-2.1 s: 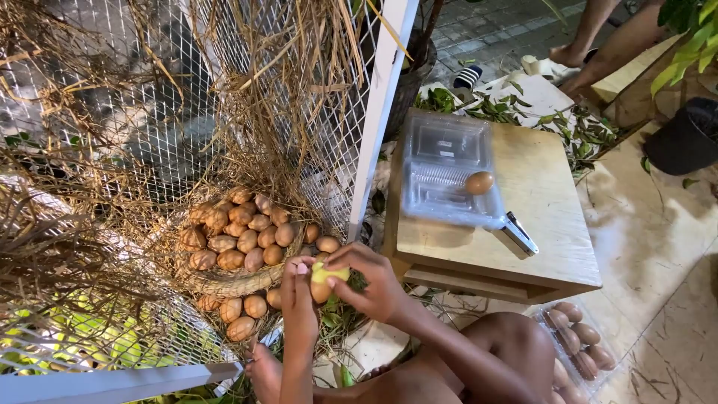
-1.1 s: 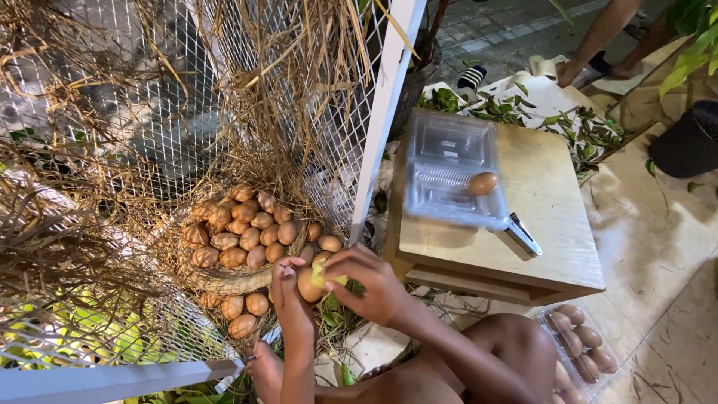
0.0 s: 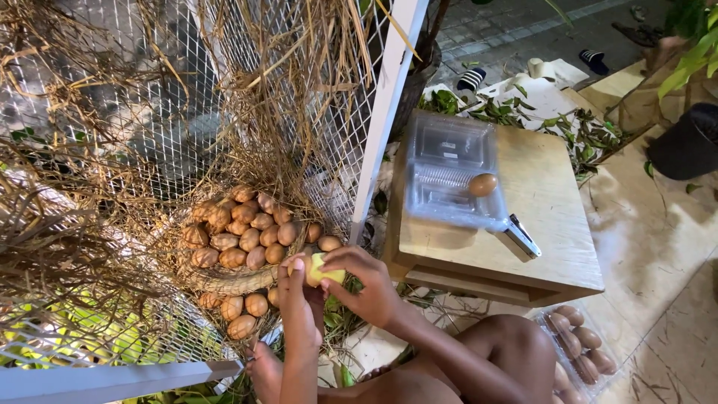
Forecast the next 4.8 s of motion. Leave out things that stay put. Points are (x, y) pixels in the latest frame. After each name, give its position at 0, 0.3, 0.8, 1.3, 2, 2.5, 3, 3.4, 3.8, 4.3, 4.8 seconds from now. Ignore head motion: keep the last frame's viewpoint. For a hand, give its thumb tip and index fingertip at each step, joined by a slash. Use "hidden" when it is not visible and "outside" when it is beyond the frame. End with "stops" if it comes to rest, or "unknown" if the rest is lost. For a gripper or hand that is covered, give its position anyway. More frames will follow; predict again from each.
small yellow sponge: (325, 270) (319, 269) (311, 261) (316, 256) (308, 264) (309, 259) (314, 253) (310, 286) (324, 269) (316, 276) (330, 269)
left hand: (300, 263)/(302, 252) (289, 266)/(311, 255) (298, 267)/(309, 248) (302, 268)/(286, 256) (289, 268)/(287, 260) (290, 268)/(296, 257) (295, 268)/(303, 268) (274, 260)/(302, 250) (296, 262)/(309, 260) (297, 265)/(314, 249) (302, 267)/(313, 252)
right hand: (322, 282)/(319, 271) (318, 287)/(314, 275) (318, 270)/(310, 254) (318, 258)/(308, 248) (309, 274)/(300, 260) (312, 268)/(304, 252) (310, 258)/(304, 252) (304, 301)/(303, 291) (318, 276)/(316, 267) (319, 294)/(316, 286) (327, 281)/(326, 269)

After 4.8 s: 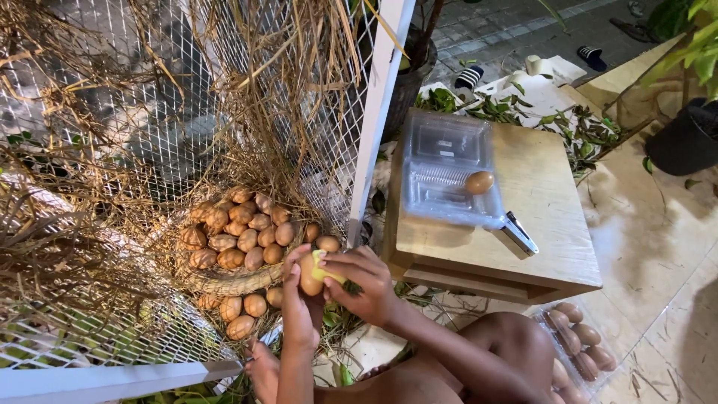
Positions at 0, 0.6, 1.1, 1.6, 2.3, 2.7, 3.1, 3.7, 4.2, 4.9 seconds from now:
small yellow sponge: (326, 268) (322, 269) (326, 268) (317, 272) (311, 278) (321, 272) (314, 284) (322, 264) (318, 264) (313, 277)
left hand: (299, 266)/(310, 251) (303, 262)/(332, 274) (298, 262)/(329, 257) (299, 260)/(314, 249) (292, 271)/(314, 261) (298, 264)/(317, 253) (309, 267)/(323, 245) (301, 267)/(312, 241) (303, 261)/(309, 242) (293, 261)/(316, 253)
right hand: (324, 279)/(323, 268) (326, 271)/(321, 263) (330, 271)/(323, 261) (323, 278)/(318, 272) (314, 305)/(310, 295) (322, 284)/(322, 272) (314, 301)/(313, 294) (326, 277)/(322, 259) (323, 274)/(316, 265) (318, 293)/(310, 282)

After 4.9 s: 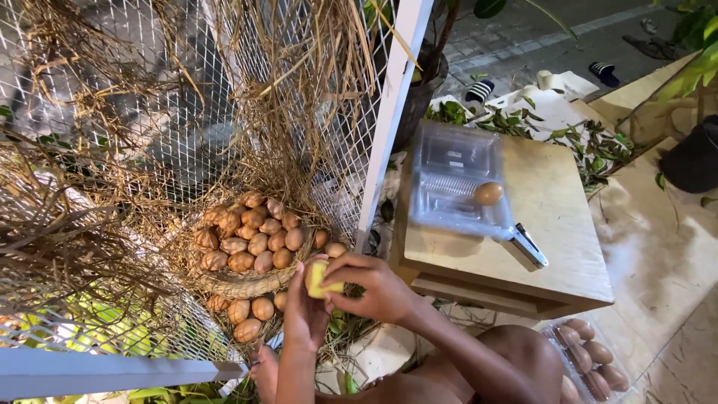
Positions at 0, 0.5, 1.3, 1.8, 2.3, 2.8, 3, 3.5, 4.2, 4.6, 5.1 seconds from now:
small yellow sponge: (323, 281) (331, 274) (333, 284) (330, 282) (325, 286) (326, 280) (333, 261) (335, 263) (332, 273) (343, 260) (337, 264)
left hand: (304, 265)/(326, 258) (302, 264)/(324, 265) (320, 268)/(325, 252) (313, 264)/(329, 256) (314, 269)/(328, 260) (313, 270)/(322, 256) (319, 266)/(327, 254) (316, 265)/(331, 253) (315, 270)/(326, 252) (318, 266)/(324, 242) (311, 267)/(327, 253)
right hand: (327, 296)/(320, 285) (334, 284)/(326, 274) (339, 293)/(332, 285) (336, 293)/(331, 285) (330, 299)/(324, 294) (328, 295)/(323, 287) (335, 274)/(330, 264) (333, 273)/(333, 264) (331, 288)/(328, 278) (340, 270)/(339, 261) (337, 276)/(332, 267)

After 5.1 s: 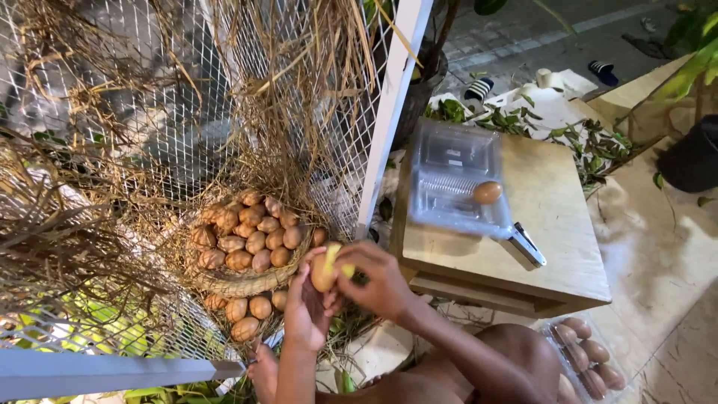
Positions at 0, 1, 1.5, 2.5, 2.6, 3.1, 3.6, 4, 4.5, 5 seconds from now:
small yellow sponge: (337, 261) (336, 268) (331, 270) (332, 261) (326, 273) (330, 273) (336, 265) (327, 273) (323, 278) (321, 277)
right hand: (336, 273)/(331, 264) (331, 280)/(330, 274) (330, 282)/(328, 273) (342, 268)/(332, 262) (331, 287)/(324, 282) (333, 288)/(328, 274) (339, 270)/(331, 257) (335, 281)/(321, 275) (327, 286)/(318, 284) (324, 295)/(317, 288)

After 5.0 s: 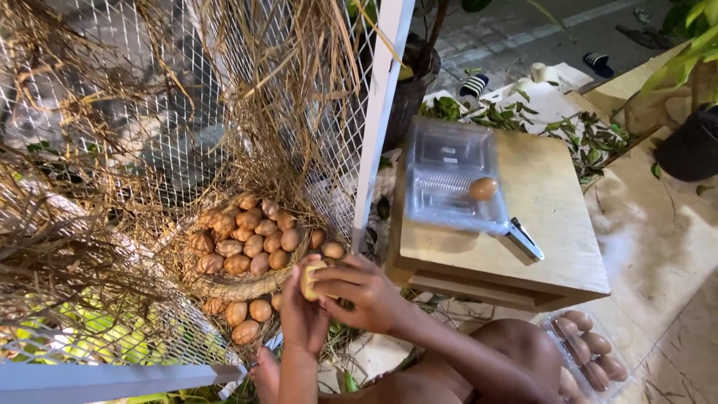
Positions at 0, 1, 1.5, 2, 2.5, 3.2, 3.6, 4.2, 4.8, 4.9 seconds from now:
small yellow sponge: (315, 281) (330, 275) (333, 269) (333, 270) (327, 267) (326, 290) (325, 273) (318, 273) (319, 285) (325, 281)
left hand: (297, 266)/(317, 257) (309, 269)/(323, 258) (314, 274)/(326, 254) (309, 269)/(321, 258) (308, 266)/(323, 253) (294, 261)/(323, 267) (297, 264)/(321, 260) (286, 267)/(317, 262) (300, 267)/(325, 265) (302, 272)/(323, 266)
right hand: (319, 299)/(311, 292) (329, 280)/(321, 271) (330, 277)/(324, 268) (328, 275)/(326, 267) (325, 275)/(323, 268) (326, 300)/(327, 294) (328, 285)/(323, 273) (321, 290)/(315, 278) (312, 296)/(308, 289) (319, 283)/(315, 274)

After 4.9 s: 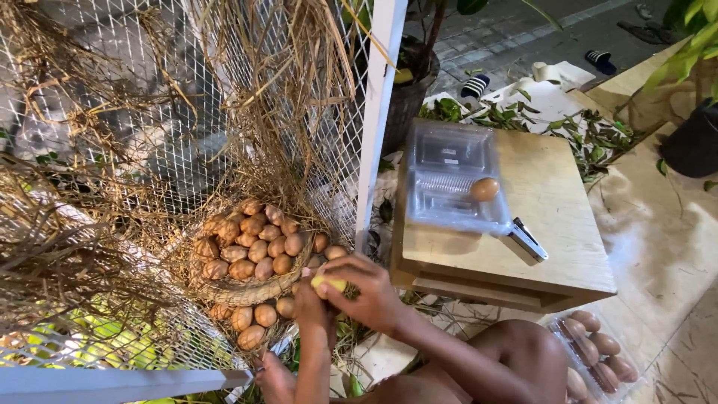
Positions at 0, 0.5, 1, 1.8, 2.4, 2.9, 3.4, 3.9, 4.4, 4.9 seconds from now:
brown egg: (319, 286) (309, 284) (310, 286) hidden hidden hidden (307, 275) (311, 273) (324, 275) (319, 286)
small yellow sponge: (329, 284) (330, 287) (325, 287) (313, 285) (315, 285) (314, 281) (315, 279) (322, 282) (329, 267) (326, 271)
left hand: (307, 276)/(327, 269) (291, 277)/(311, 271) (295, 280)/(316, 272) (303, 283)/(320, 282) (299, 277)/(319, 273) (288, 270)/(298, 264) (292, 267)/(317, 261) (303, 269)/(315, 259) (315, 269)/(318, 253) (298, 275)/(314, 269)
right hand: (323, 286)/(319, 278) (322, 289)/(319, 281) (318, 296)/(314, 289) (312, 299)/(303, 293) (311, 299)/(298, 288) (312, 299)/(302, 284) (315, 297)/(311, 284) (321, 297)/(316, 294) (327, 274)/(324, 265) (324, 274)/(317, 265)

